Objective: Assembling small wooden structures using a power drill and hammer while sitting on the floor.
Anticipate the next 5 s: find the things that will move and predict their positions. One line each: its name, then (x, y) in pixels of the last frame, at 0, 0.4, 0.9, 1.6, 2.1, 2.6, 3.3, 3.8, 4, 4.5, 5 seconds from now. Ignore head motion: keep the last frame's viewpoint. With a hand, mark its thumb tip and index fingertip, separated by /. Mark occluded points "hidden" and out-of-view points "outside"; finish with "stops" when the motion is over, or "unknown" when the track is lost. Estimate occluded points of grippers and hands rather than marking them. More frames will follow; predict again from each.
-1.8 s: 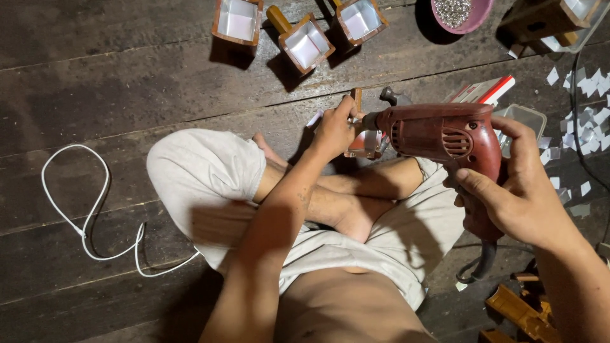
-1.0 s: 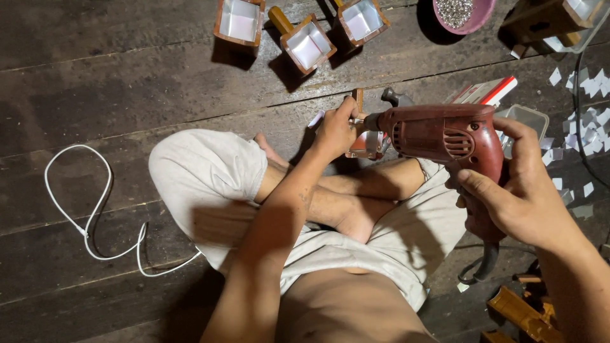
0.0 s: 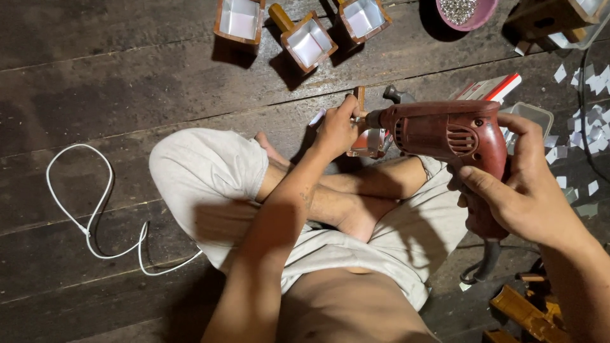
red power drill: (453, 137) (451, 136) (446, 136) (584, 260) (463, 258) (450, 272) stops
small wooden box with peg and metal-trimmed top: (368, 138) (367, 139) (367, 138) (366, 130) (358, 130) (365, 128) (368, 129) (365, 128) stops
left hand: (352, 125)/(357, 114) (353, 124)/(355, 113) (349, 118)/(357, 112) (361, 120)/(367, 87) (356, 119)/(358, 107) (365, 119)/(360, 109) (366, 118)/(358, 111) (366, 118)/(358, 111) (366, 117)/(358, 110) (364, 115)/(357, 107) (362, 115)/(352, 107)
right hand: (470, 177)/(493, 118) (466, 177)/(491, 119) (462, 174)/(488, 116) (578, 293)/(584, 271) (461, 280)/(449, 266) (494, 130)/(498, 121) (482, 102)/(483, 102) (479, 106)/(487, 99) (481, 107)/(484, 104) (391, 115)/(391, 111) (375, 104)/(375, 107)

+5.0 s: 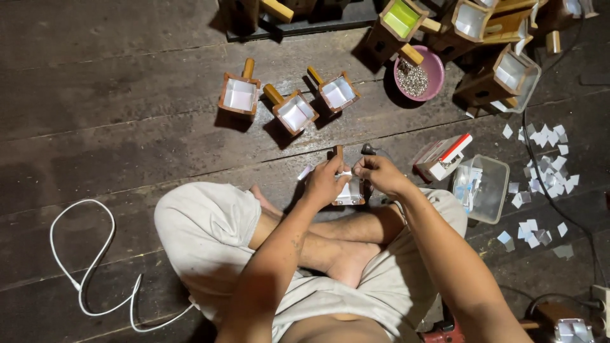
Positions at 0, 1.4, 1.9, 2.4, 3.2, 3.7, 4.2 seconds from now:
claw hammer with red and black handle: (369, 151) (375, 165) (401, 182) (369, 185) (393, 185) (391, 186) (380, 185)
right hand: (359, 170)/(359, 172) (362, 180)/(377, 178) (388, 206)/(407, 180) (371, 213)/(380, 186) (380, 214)/(393, 192) (380, 215)/(393, 191) (375, 217)/(383, 187)

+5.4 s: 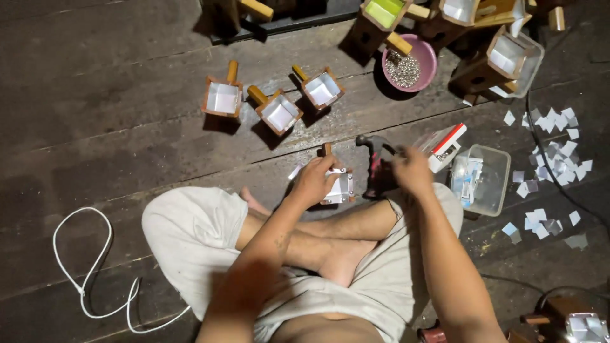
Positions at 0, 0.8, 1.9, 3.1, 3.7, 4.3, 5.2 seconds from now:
claw hammer with red and black handle: (376, 162) (375, 154) (375, 154) (375, 154) (375, 153) (352, 179) (364, 181)
left hand: (338, 176)/(336, 167) (332, 174)/(331, 163) (329, 170)/(322, 165) (331, 170)/(320, 165) (329, 170)/(319, 166) (327, 171)/(318, 168) (330, 174)/(320, 171)
right hand: (397, 159)/(400, 149) (450, 147)/(448, 143) (437, 158)/(440, 149) (336, 166)/(345, 158) (367, 155)/(375, 154) (349, 200)/(358, 185) (354, 207)/(363, 193)

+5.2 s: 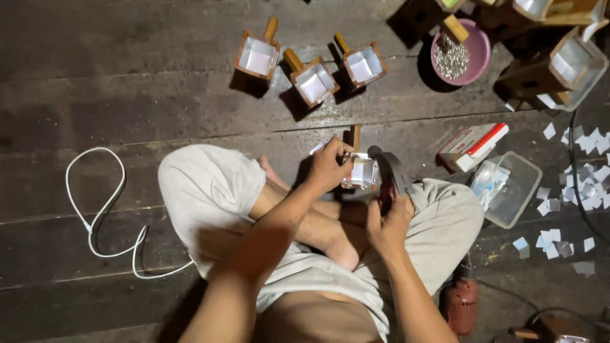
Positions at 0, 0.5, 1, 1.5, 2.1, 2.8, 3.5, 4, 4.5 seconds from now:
claw hammer with red and black handle: (386, 179) (391, 177) (379, 179) (409, 159) stops
small wooden box with peg and metal-trimmed top: (360, 171) (364, 174) (359, 174) (359, 178) (359, 170) (362, 170) (361, 172) (368, 172) (377, 180)
left hand: (349, 166)/(340, 162) (351, 166)/(341, 161) (351, 166)/(341, 160) (355, 169)/(350, 160) (349, 166)/(348, 158) (346, 160)/(348, 150) (353, 160)/(355, 153) (351, 161)/(354, 150) (338, 167)/(340, 151)
right hand: (369, 204)/(381, 191) (371, 202)/(387, 183) (371, 203)/(386, 186) (405, 158)/(418, 145) (370, 176)/(374, 161) (370, 184)/(384, 160) (371, 164)/(381, 154) (369, 194)/(390, 154) (370, 214)/(398, 184)

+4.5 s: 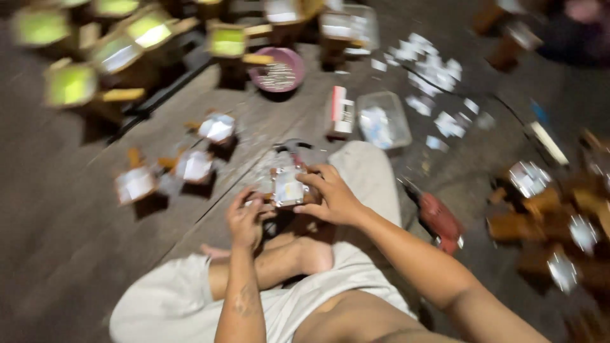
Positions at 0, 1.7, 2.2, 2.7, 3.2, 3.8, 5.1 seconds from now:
small wooden box with thin yellow peg: (217, 128) (217, 128) (228, 134) (282, 190) (276, 186) (273, 190) (273, 192)
left hand: (258, 200)/(252, 187) (229, 169)/(215, 159) (240, 146)/(219, 117) (281, 208)/(276, 174) (267, 185)/(259, 175) (267, 190)/(253, 170) (267, 184)/(257, 172)
right hand: (300, 214)/(299, 178) (545, 182)/(527, 176) (417, 139)/(419, 127) (391, 130)/(389, 127) (388, 126)/(394, 124) (281, 167)/(284, 165) (277, 180)/(276, 174)

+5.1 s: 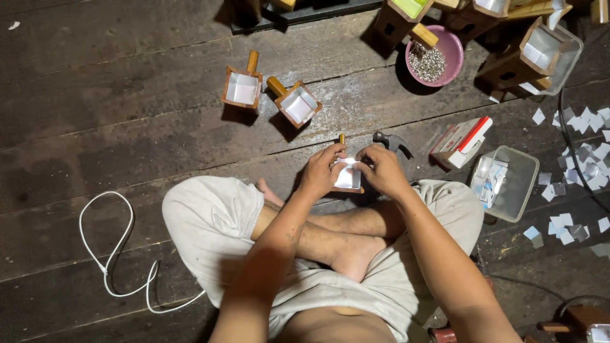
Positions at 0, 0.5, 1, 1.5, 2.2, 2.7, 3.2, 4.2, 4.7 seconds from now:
red power drill: (484, 288) (484, 288) (484, 288) (484, 288) (484, 288) (482, 311) (482, 311) outside (509, 230)
small white strip: (347, 161) (348, 162) (347, 161) (347, 161) (349, 162) (350, 163) (348, 164) (352, 168) (354, 171)
left hand: (346, 164)/(345, 149) (346, 166)/(347, 152) (345, 165)/(347, 154) (348, 166)/(349, 155) (348, 167)/(352, 151) (345, 169)/(350, 154) (345, 169)/(350, 156) (350, 172)/(352, 158) (352, 176)/(352, 162)
right hand: (356, 166)/(359, 161) (357, 166)/(357, 159) (359, 163)/(355, 160) (357, 162)/(357, 160) (502, 246)/(513, 247) (478, 327)/(466, 327) (479, 330)/(468, 323) outside (536, 278)/(582, 220)

